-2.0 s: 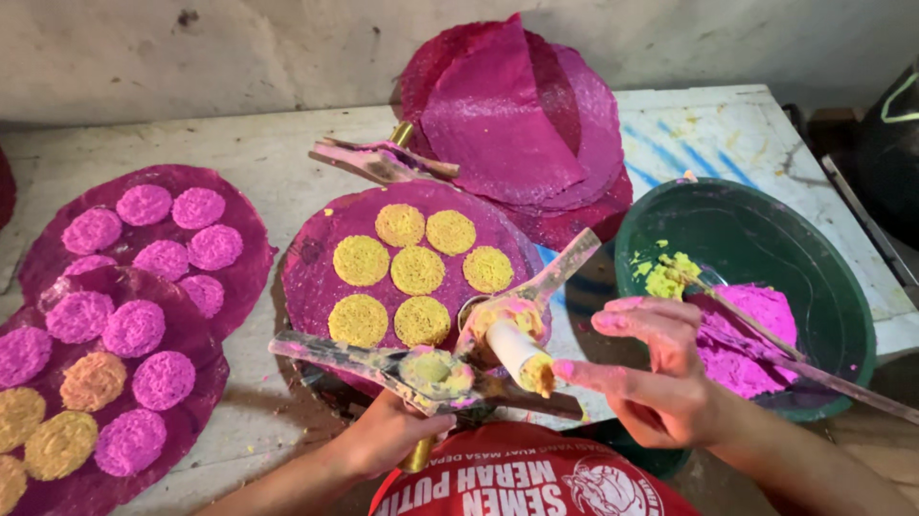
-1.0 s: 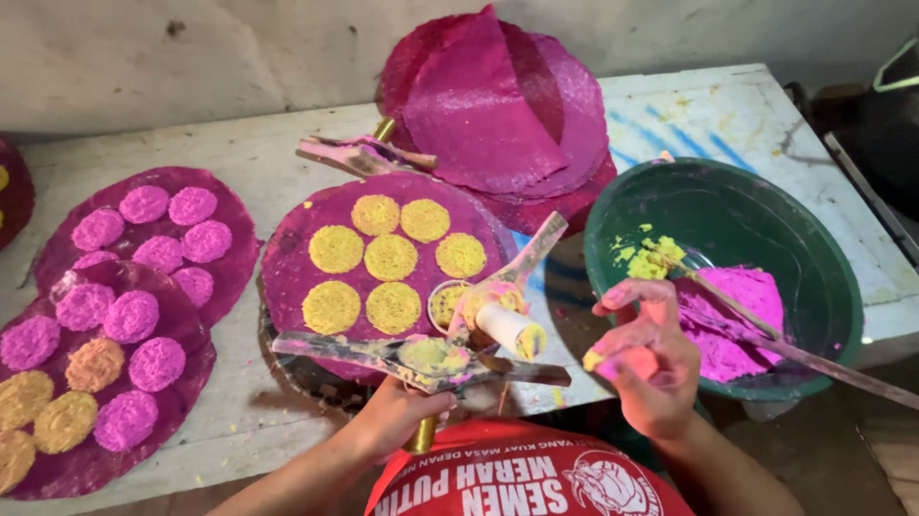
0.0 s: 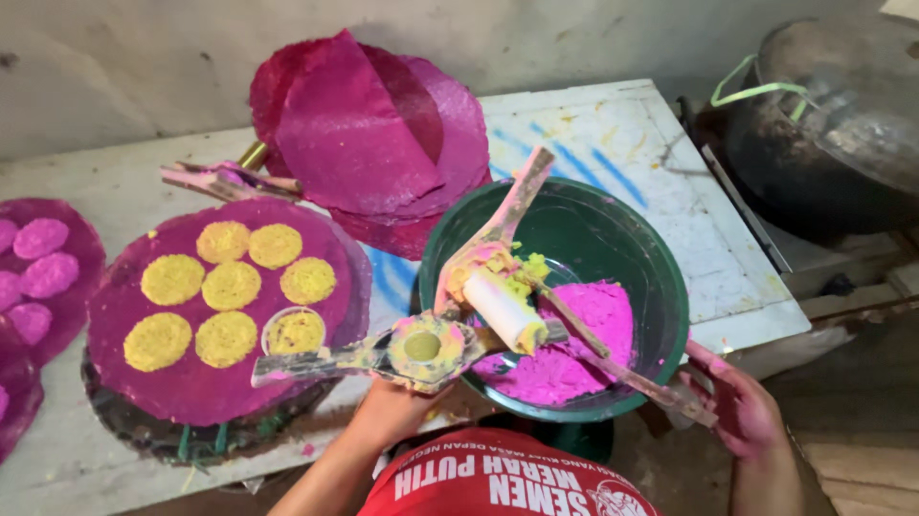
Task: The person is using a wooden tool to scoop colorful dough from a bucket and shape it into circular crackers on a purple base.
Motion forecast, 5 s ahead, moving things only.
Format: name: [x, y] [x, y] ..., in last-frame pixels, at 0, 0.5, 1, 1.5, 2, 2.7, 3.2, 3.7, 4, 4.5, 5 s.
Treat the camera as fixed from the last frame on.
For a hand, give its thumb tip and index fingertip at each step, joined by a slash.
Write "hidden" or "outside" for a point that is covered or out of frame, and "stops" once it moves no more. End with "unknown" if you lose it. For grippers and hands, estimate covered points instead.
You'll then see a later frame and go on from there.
wooden dough press with white plunger: [448, 322] [490, 333] [475, 337] [497, 327] [458, 305] [419, 367] [403, 356] [239, 319] [159, 312] [205, 319] [162, 321]
short wooden spatula for yellow dough: [570, 318] [570, 318] [570, 318] [570, 318] [570, 318] [549, 263] [556, 279] [539, 299] [490, 286] [232, 343] [127, 329]
left hand: [455, 384]/[458, 356] [503, 404]/[500, 351] [482, 399]/[485, 373] [506, 379]/[502, 338] [475, 353]/[484, 326] [409, 360]/[376, 330] [391, 355]/[360, 322] [263, 310]/[215, 282] [171, 313]/[135, 288] [210, 332]/[176, 286] [176, 340]/[147, 291]
right hand: [718, 364]/[684, 345] [726, 387]/[705, 358] [702, 352]/[689, 334] [637, 362]/[605, 337] [662, 325]/[646, 265] [579, 264]/[575, 258] [574, 294]/[580, 296] [579, 311]/[564, 299] [546, 305]/[529, 287] [277, 346]/[274, 333] [263, 328]/[219, 298]

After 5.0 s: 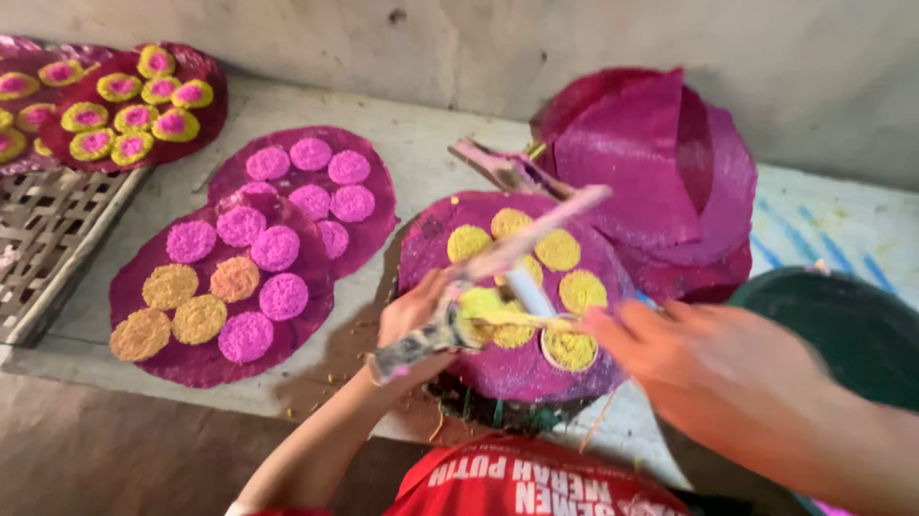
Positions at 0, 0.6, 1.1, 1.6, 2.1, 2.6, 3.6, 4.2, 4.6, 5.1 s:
wooden dough press with white plunger: [467, 294] [482, 271] [440, 242] [414, 231] [468, 226] [433, 223] [272, 310] [277, 315] [287, 309] [290, 304]
short wooden spatula for yellow dough: [553, 321] [565, 307] [564, 291] [549, 298] [550, 266] [651, 308] [755, 399] stops
white ring mold: [569, 344] [569, 344] [569, 344] [569, 344] [569, 344] [569, 344] [515, 393] [490, 410] stops
yellow dough cracker: [569, 345] [569, 345] [569, 345] [569, 345] [569, 345] [569, 345] [569, 345] [562, 343] [540, 335] [815, 379]
left hand: [473, 316]/[463, 262] [480, 297]/[471, 233] [455, 255]/[428, 200] [450, 246]/[415, 201] [488, 245]/[449, 193] [439, 237]/[434, 208] [314, 355]/[300, 342] [317, 358]/[302, 344] [326, 355]/[311, 336] [340, 350]/[330, 337]
right hand: [654, 363]/[601, 312] [669, 365]/[632, 322] [635, 344]/[613, 304] [594, 345]/[579, 309] [573, 300]/[564, 262] [675, 374]/[667, 344] [526, 434]/[548, 348] [573, 348]/[570, 331] [545, 347]/[543, 315] [852, 405]/[850, 370]

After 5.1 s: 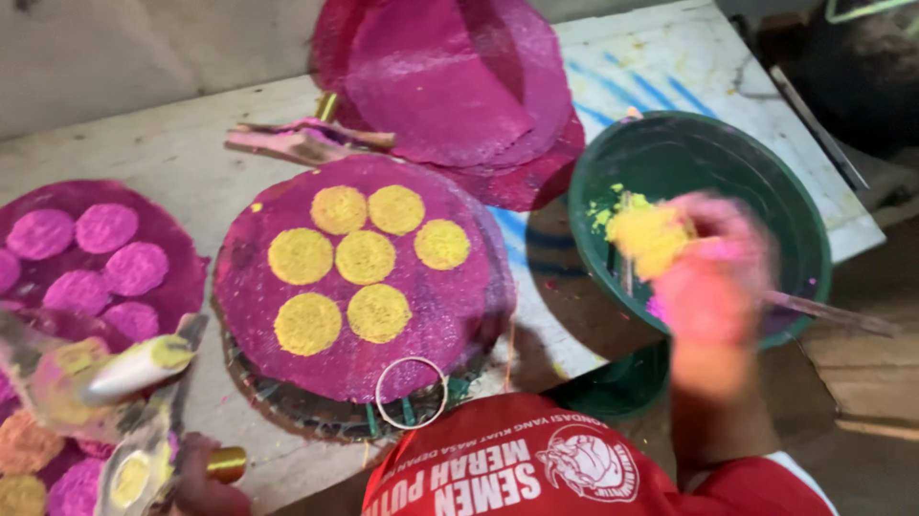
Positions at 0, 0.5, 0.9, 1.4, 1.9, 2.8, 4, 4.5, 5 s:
wooden dough press with white plunger: [122, 423] [148, 396] [164, 428] [237, 451] [292, 433] [531, 393] [600, 174] [481, 296] [411, 295]
white ring mold: [411, 393] [411, 393] [411, 393] [411, 393] [411, 393] [411, 393] [435, 308] [443, 304] [443, 304]
yellow dough cracker: [653, 236] [804, 183] [740, 155] [645, 215] hidden hidden hidden hidden hidden
left hand: [220, 431]/[202, 424] [266, 407]/[247, 397] [284, 420]/[261, 410] [332, 430]/[306, 420] [373, 436]/[344, 421] [535, 402]/[510, 362] [412, 315]/[396, 312] [277, 316]/[348, 265] [258, 330]/[293, 319]
right hand: [686, 250]/[676, 216] [867, 188]/[862, 176] [764, 143]/[768, 138] [672, 133]/[661, 144] [700, 153]/[681, 145] [633, 370]/[607, 380] [670, 244]/[576, 222] [533, 257]/[544, 314] [456, 261]/[519, 278]

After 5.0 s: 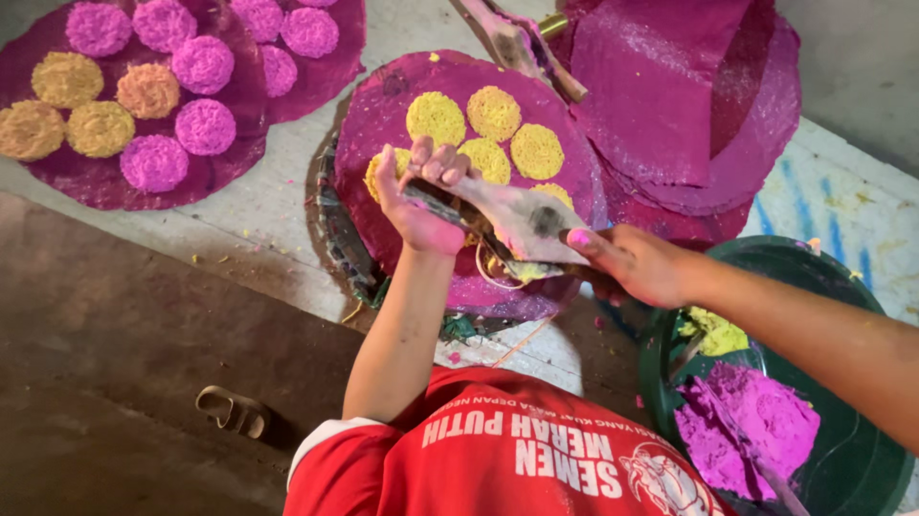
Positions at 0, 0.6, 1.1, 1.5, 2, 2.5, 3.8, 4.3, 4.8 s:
wooden dough press with white plunger: [520, 229] [530, 213] [549, 211] [562, 202] [663, 199] [577, 465] [524, 308] [522, 313] [520, 299]
left hand: [385, 153]/[416, 168] [412, 129]/[434, 152] [441, 135]/[459, 151] [455, 111]/[479, 131] [596, 238]/[600, 162] [522, 478]/[573, 457] [475, 353]/[506, 322] [472, 356]/[501, 325] [481, 345]/[491, 339]
right hand: [579, 234]/[612, 294] [579, 229]/[603, 267] [602, 222]/[628, 273] [618, 216]/[627, 262] [735, 280]/[693, 280] outside/[693, 476] [655, 387]/[614, 404] [670, 392]/[647, 358] [614, 364]/[643, 338]

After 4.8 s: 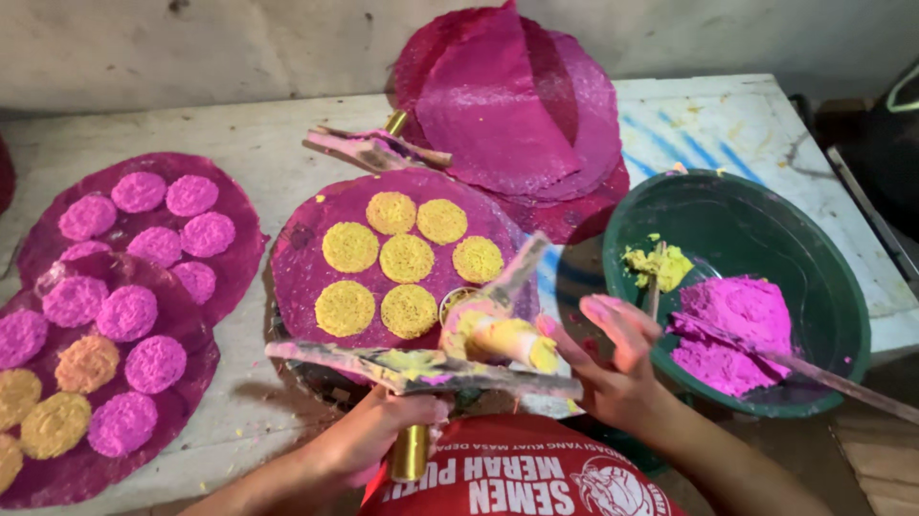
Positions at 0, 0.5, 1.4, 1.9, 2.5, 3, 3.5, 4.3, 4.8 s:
wooden dough press with white plunger: [452, 351] [358, 275] [262, 334] [255, 351] [212, 376] [233, 388] [314, 339] [492, 316] [487, 291]
short wooden spatula for yellow dough: [655, 284] [655, 284] [655, 284] [655, 284] [655, 284] [655, 284] [655, 284] [702, 276] [732, 271]
white ring mold: [462, 310] [462, 310] [462, 310] [468, 312] [436, 358] [435, 380] stops
yellow dough cracker: [461, 305] [461, 305] [461, 305] [461, 305] [461, 305] [474, 335] [492, 288] [468, 334] [459, 305]
left hand: [441, 410]/[449, 399] [379, 342]/[382, 309] [313, 366]/[296, 346] [314, 392]/[288, 358] [272, 412]/[244, 391] [281, 397]/[253, 377] [338, 340]/[304, 309] [516, 345]/[503, 301] [514, 336]/[510, 310]
right hand: [549, 358]/[548, 327] [620, 376]/[613, 329] [783, 440]/[784, 408] [453, 342]/[509, 272] [446, 404]/[450, 318] [464, 331]/[458, 313] [524, 298]/[508, 252] [682, 285]/[676, 250] [769, 267]/[756, 256]

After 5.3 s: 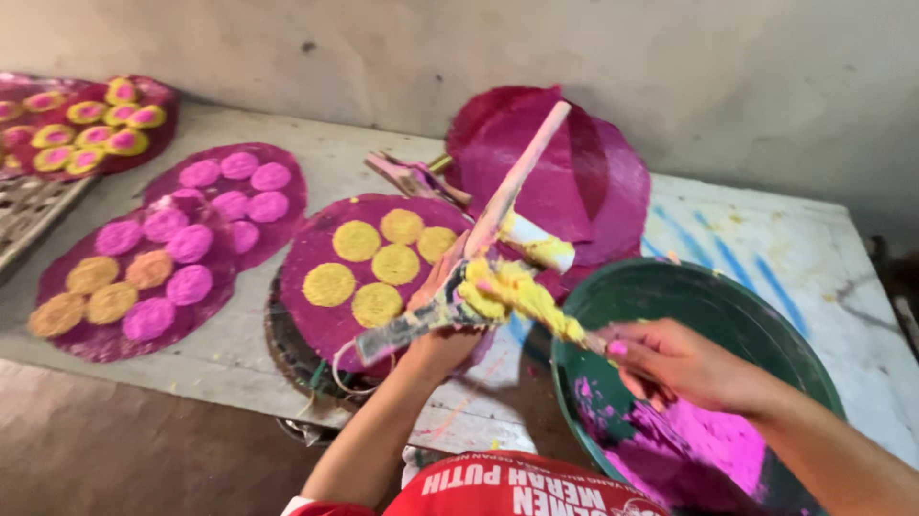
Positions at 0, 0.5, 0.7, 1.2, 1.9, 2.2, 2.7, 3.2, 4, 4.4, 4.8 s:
wooden dough press with white plunger: [471, 280] [408, 308] [360, 290] [259, 253] [263, 229] [289, 225] [340, 249] [308, 279] [300, 223] [374, 222] [370, 225]
short wooden spatula for yellow dough: [577, 334] [463, 324] [428, 295] [377, 252] [353, 284] [380, 263] [400, 263] [350, 286] [371, 279] [433, 280] [666, 347]
left hand: [494, 297]/[473, 245] [426, 337]/[410, 292] [381, 309]/[363, 262] [306, 266]/[284, 227] [290, 235]/[267, 202] [313, 245]/[294, 212] [334, 263]/[322, 211] [324, 300]/[329, 263] [322, 238]/[311, 203] [387, 248]/[376, 210] [385, 269]/[382, 247]
right hand: [621, 340]/[605, 346] [487, 340]/[462, 316] [482, 304]/[450, 280] [414, 269]/[393, 249] [355, 305]/[345, 278] [376, 280]/[373, 258] [386, 280]/[387, 278] [378, 294]/[362, 264] [376, 303]/[371, 276] [443, 306]/[439, 288] [695, 399]/[681, 354]

